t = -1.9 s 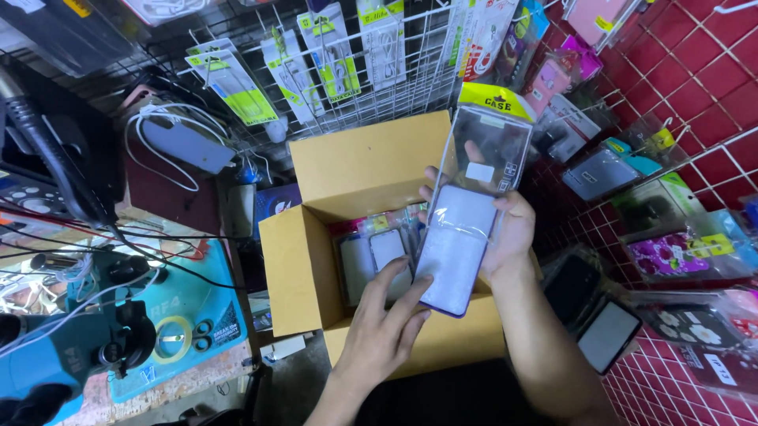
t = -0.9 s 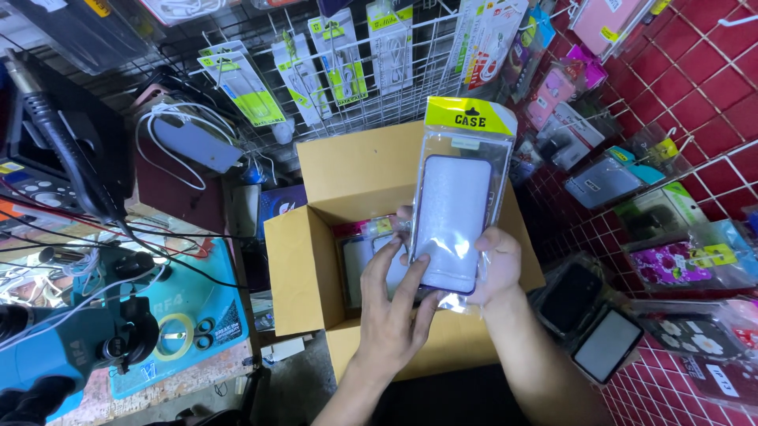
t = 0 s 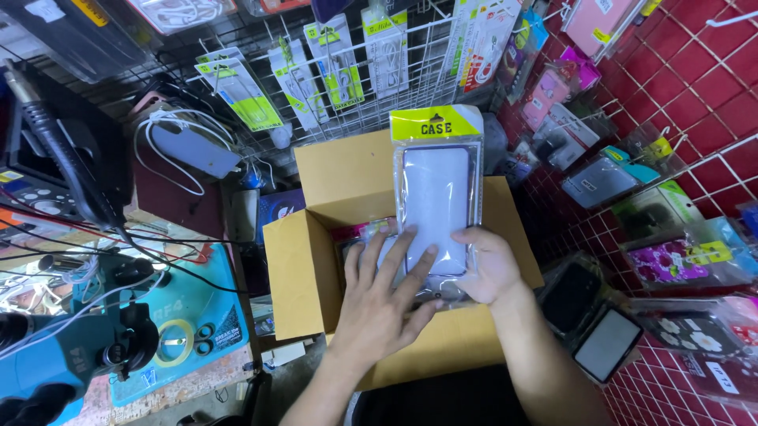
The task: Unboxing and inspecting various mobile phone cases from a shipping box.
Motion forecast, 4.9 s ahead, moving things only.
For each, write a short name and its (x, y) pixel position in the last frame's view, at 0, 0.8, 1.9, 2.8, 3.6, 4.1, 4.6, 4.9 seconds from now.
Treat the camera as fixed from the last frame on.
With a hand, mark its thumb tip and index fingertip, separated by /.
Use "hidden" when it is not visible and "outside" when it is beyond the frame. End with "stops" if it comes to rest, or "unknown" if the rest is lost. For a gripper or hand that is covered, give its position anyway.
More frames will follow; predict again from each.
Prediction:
purple-edged phone case with white insert: (436, 211) (427, 213) (418, 214) (421, 223) (419, 234) (429, 237) stops
clear bag with yellow CASE header: (437, 204) (428, 201) (416, 197) (421, 205) (421, 214) (428, 217) stops
left hand: (439, 306)/(433, 252) (419, 290)/(428, 273) (410, 274)/(407, 269) (427, 271)/(408, 236) (417, 278)/(411, 268) (404, 290)/(417, 275) (403, 286)/(388, 288) (401, 283)/(397, 286)
right hand: (460, 234)/(419, 218) (482, 229)/(450, 203) (457, 265)/(473, 261) (436, 269)/(436, 250) (478, 283)/(460, 260) (445, 284)/(437, 257) (442, 284)/(439, 264) (446, 281)/(441, 255)

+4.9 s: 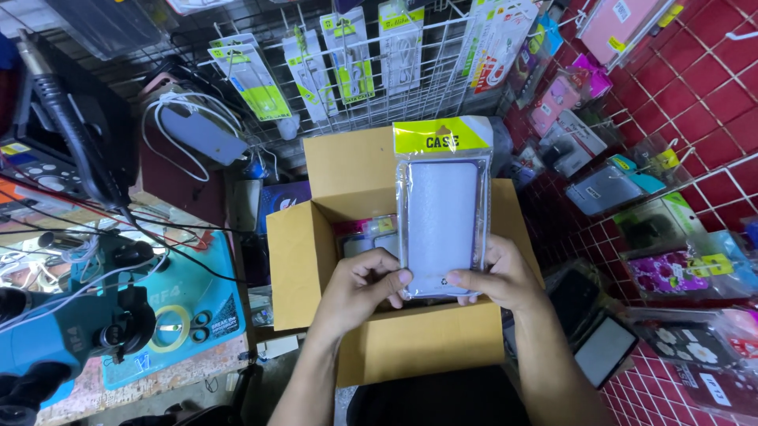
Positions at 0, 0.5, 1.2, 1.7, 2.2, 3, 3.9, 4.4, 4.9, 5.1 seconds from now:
purple-edged phone case with white insert: (443, 228) (407, 245) (388, 265) (393, 268) (401, 259) stops
clear bag with yellow CASE header: (443, 208) (408, 230) (386, 255) (391, 258) (398, 250) stops
black-edged phone case with white insert: (604, 349) (604, 349) (604, 349) (604, 349) (604, 349) (604, 349) (609, 347) (605, 350) (608, 333) (607, 319)
clear bag with yellow ring hang hole: hidden hidden hidden hidden hidden hidden (617, 339) (612, 341) (609, 324) (610, 307)
left hand: (408, 277)/(403, 280) (399, 285)/(396, 257) (382, 283)/(380, 274) (385, 291)/(362, 262) (380, 281)/(379, 278) (605, 347)/(597, 336) (587, 349)/(583, 336) (583, 342)/(582, 338) (597, 319)/(587, 315) (591, 312)/(575, 296)
right hand: (453, 278)/(448, 252) (437, 274)/(433, 243) (474, 263)/(476, 242) (467, 265)/(470, 247) (485, 258)/(492, 241) (627, 364)/(632, 356) (620, 363)/(623, 359) (634, 365)/(628, 361) (627, 346)/(605, 335) (640, 332)/(615, 310)

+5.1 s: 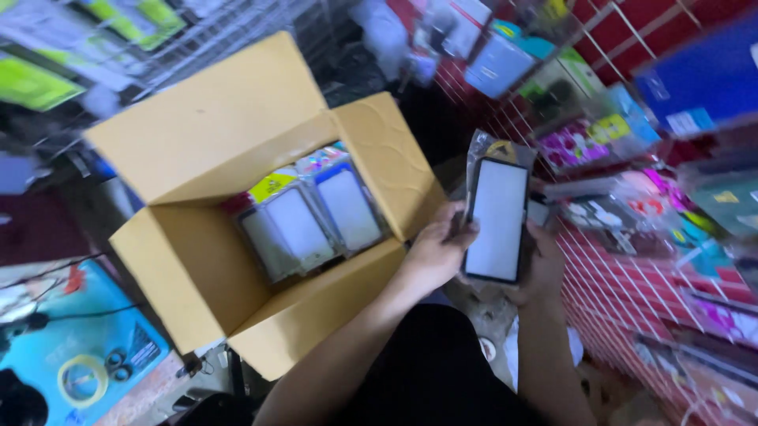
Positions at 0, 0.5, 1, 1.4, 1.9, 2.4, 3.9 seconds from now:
black-edged phone case with white insert: (497, 220) (333, 210) (271, 238) (202, 246) (206, 237) (267, 200) (334, 124)
clear bag with yellow ring hang hole: (499, 207) (331, 185) (269, 213) (277, 220) (278, 228) (281, 212) (323, 159)
left hand: (475, 224)/(462, 208) (301, 252)/(279, 218) (238, 282)/(221, 277) (186, 275)/(181, 281) (158, 227)/(149, 201) (197, 210)/(185, 183) (314, 308)/(302, 310)
right hand: (532, 222)/(508, 205) (380, 203)/(350, 182) (321, 223)/(298, 202) (303, 230)/(268, 200) (310, 235)/(293, 234) (312, 219)/(281, 206) (358, 148)/(317, 146)

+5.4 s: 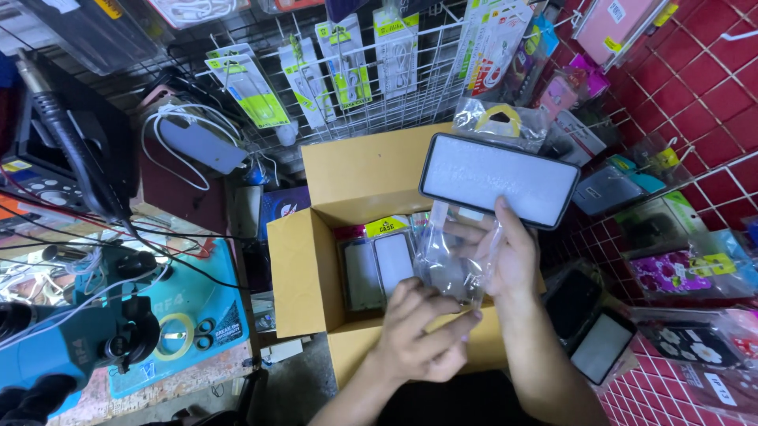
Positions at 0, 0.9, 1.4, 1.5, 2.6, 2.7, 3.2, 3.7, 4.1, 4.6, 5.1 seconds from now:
black-edged phone case with white insert: (500, 180) (464, 198) (445, 262) (440, 271) (440, 287) (441, 289) (442, 281) (440, 269) (450, 263) (471, 256) (467, 243)
clear bag with yellow ring hang hole: (477, 206) (475, 213) (529, 159) (532, 160) (532, 169) (533, 169) (525, 172) (533, 191) (510, 183) (500, 175) (477, 188)
left hand: (458, 325)/(474, 310) (451, 255)/(456, 188) (431, 314)/(437, 252) (425, 321)/(433, 261) (422, 336)/(432, 279) (420, 342)/(433, 284) (423, 327)/(434, 273) (440, 316)/(430, 260) (458, 315)/(438, 261) (455, 341)/(452, 274) (445, 315)/(435, 261)
right hand: (506, 202)/(462, 198) (494, 243)/(479, 209) (543, 195)/(525, 148) (546, 191)/(533, 149) (530, 201)/(484, 171) (537, 196)/(487, 170) (528, 205)/(478, 177) (515, 220)/(476, 183) (494, 233)/(442, 206) (508, 217)/(471, 183) (524, 211)/(452, 191)

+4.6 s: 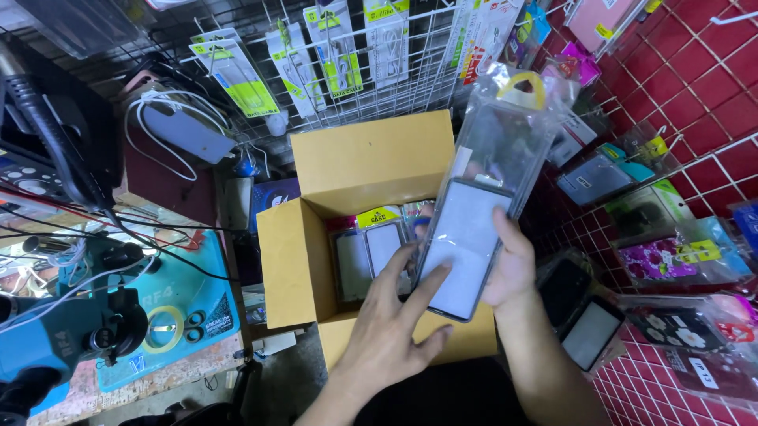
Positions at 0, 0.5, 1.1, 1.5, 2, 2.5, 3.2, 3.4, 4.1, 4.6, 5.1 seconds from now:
black-edged phone case with white insert: (464, 248) (461, 235) (446, 204) (452, 204) (441, 214) (430, 210) (430, 218) (433, 219) (421, 217) (423, 219) (432, 222)
clear bag with yellow ring hang hole: (494, 166) (471, 180) (446, 196) (452, 200) (440, 203) (429, 198) (426, 202) (430, 200) (420, 200) (423, 203) (430, 204)
left hand: (448, 334)/(445, 266) (438, 308)/(428, 254) (430, 283)/(438, 243) (445, 339)/(458, 273) (428, 284)/(429, 275) (417, 277)/(415, 274) (422, 282)/(407, 287) (413, 280)/(388, 260) (395, 272)/(348, 226) (412, 276)/(355, 223) (409, 279)/(389, 221)
right hand: (502, 208)/(465, 174) (518, 202)/(445, 183) (489, 217)/(417, 218) (492, 214)/(442, 210) (482, 225)/(439, 218) (460, 300)/(467, 271) (460, 268)/(484, 255) (465, 269)/(503, 216) (463, 274)/(468, 287) (431, 275)/(427, 261) (446, 275)/(438, 261)

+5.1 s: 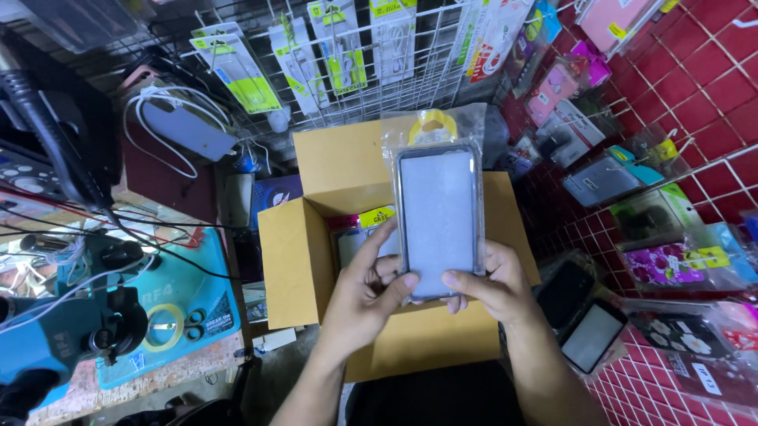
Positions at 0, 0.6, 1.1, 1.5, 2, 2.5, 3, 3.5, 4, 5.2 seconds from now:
black-edged phone case with white insert: (438, 221) (449, 223) (413, 224) (396, 244) (385, 266) (352, 249) (356, 266) (357, 267) (348, 257) (366, 266)
clear bag with yellow ring hang hole: (437, 204) (448, 205) (411, 209) (392, 233) (383, 256) (351, 238) (353, 255) (354, 259) (348, 250) (366, 259)
left hand: (414, 279)/(395, 219) (412, 280)/(406, 289) (390, 246)/(383, 212) (378, 252)/(377, 239) (382, 295)/(366, 260) (356, 288)/(330, 239) (360, 293)/(333, 259) (360, 281)/(351, 274) (369, 268)/(363, 267) (562, 374)/(555, 374)
right hand: (452, 275)/(443, 261) (458, 276)/(453, 264) (425, 276)/(420, 254) (407, 282)/(407, 275) (423, 269)/(430, 254) (424, 293)/(425, 277) (413, 314)/(414, 292) (412, 333)/(414, 304) (418, 331)/(428, 311) (574, 342)/(619, 356)

